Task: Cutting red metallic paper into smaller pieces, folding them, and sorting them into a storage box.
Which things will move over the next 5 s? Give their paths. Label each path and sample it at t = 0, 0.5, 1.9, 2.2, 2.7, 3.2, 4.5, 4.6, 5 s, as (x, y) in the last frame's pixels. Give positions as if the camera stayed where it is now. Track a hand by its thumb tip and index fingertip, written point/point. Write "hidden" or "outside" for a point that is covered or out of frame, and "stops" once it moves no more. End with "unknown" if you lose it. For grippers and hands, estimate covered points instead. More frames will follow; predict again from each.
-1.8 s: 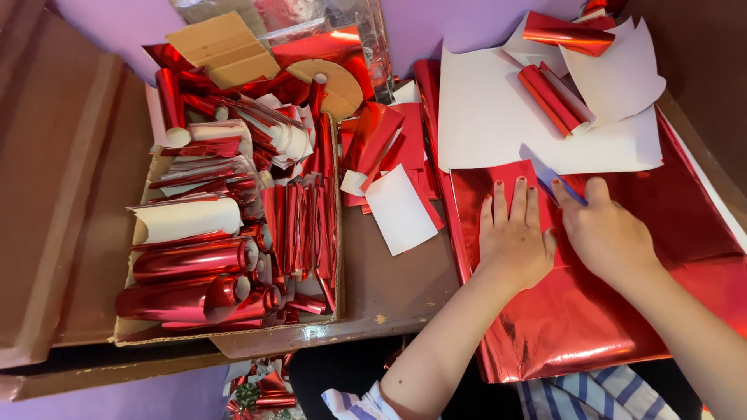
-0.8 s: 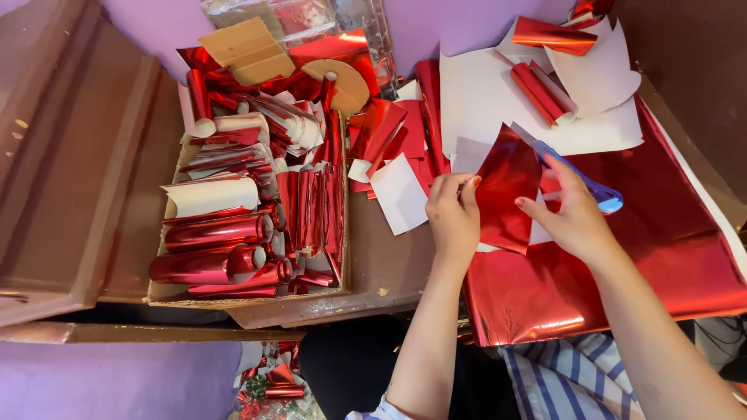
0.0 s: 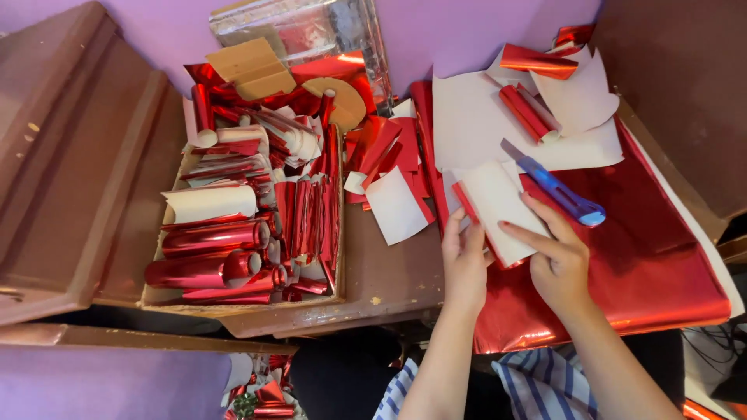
folded red foil paper piece with white back: (500, 213) (511, 228) (511, 223) (506, 223) (507, 222) (505, 221) (493, 189) (499, 204) (495, 208)
left hand: (476, 218)/(477, 205) (492, 227)/(481, 202) (476, 229)/(476, 215) (477, 229)/(474, 219) (475, 228)/(474, 217) (472, 228)/(471, 215) (462, 189)/(464, 176) (466, 197)/(469, 185) (465, 214)/(472, 195)
right hand: (532, 228)/(506, 218) (522, 228)/(540, 192) (528, 232)/(527, 221) (533, 228)/(547, 218) (538, 235)/(534, 215) (538, 240)/(533, 209) (539, 234)/(531, 217) (524, 257)/(513, 243) (513, 233)/(514, 222)

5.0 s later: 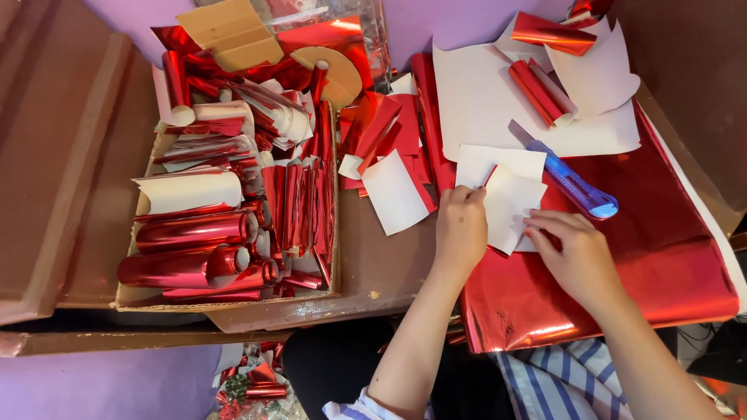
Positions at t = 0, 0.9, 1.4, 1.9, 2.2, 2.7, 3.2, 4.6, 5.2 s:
blue utility knife: (566, 176) (566, 176) (566, 176) (566, 176) (566, 176) (566, 176) (566, 176) (572, 275) (567, 278)
folded red foil paper piece with white back: (510, 208) (506, 206) (510, 209) (511, 209) (510, 206) (509, 205) (508, 205) (483, 189) (483, 188)
flat white-backed foil paper piece: (496, 165) (496, 165) (496, 165) (496, 165) (496, 165) (496, 165) (496, 165) (468, 151) (473, 151)
left hand: (475, 212)/(483, 192) (510, 223)/(502, 187) (524, 238)/(508, 193) (524, 237)/(517, 203) (519, 231)/(517, 203) (510, 220)/(502, 190) (506, 216)/(485, 186) (494, 210)/(486, 175) (493, 208)/(485, 174)
right hand: (530, 236)/(531, 224) (512, 258)/(535, 203) (520, 259)/(536, 213) (521, 260)/(536, 215) (530, 251)/(532, 216) (540, 243)/(532, 214) (537, 242)/(534, 214) (591, 302)/(580, 269) (581, 305)/(572, 276)

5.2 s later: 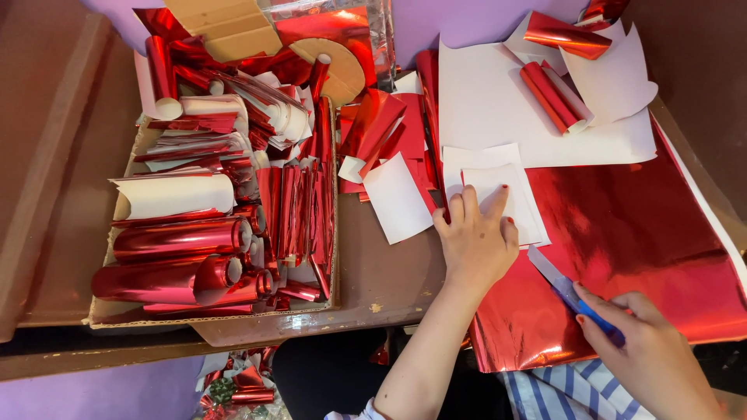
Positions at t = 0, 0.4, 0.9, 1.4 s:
blue utility knife: (579, 299) (573, 290) (568, 273) (567, 256)
left hand: (506, 222)/(499, 185) (517, 225)/(517, 192) (519, 226)/(505, 185) (520, 228)/(499, 186)
right hand: (592, 327)/(584, 296) (585, 317)/(578, 284) (579, 301)/(572, 271) (581, 278)/(572, 255)

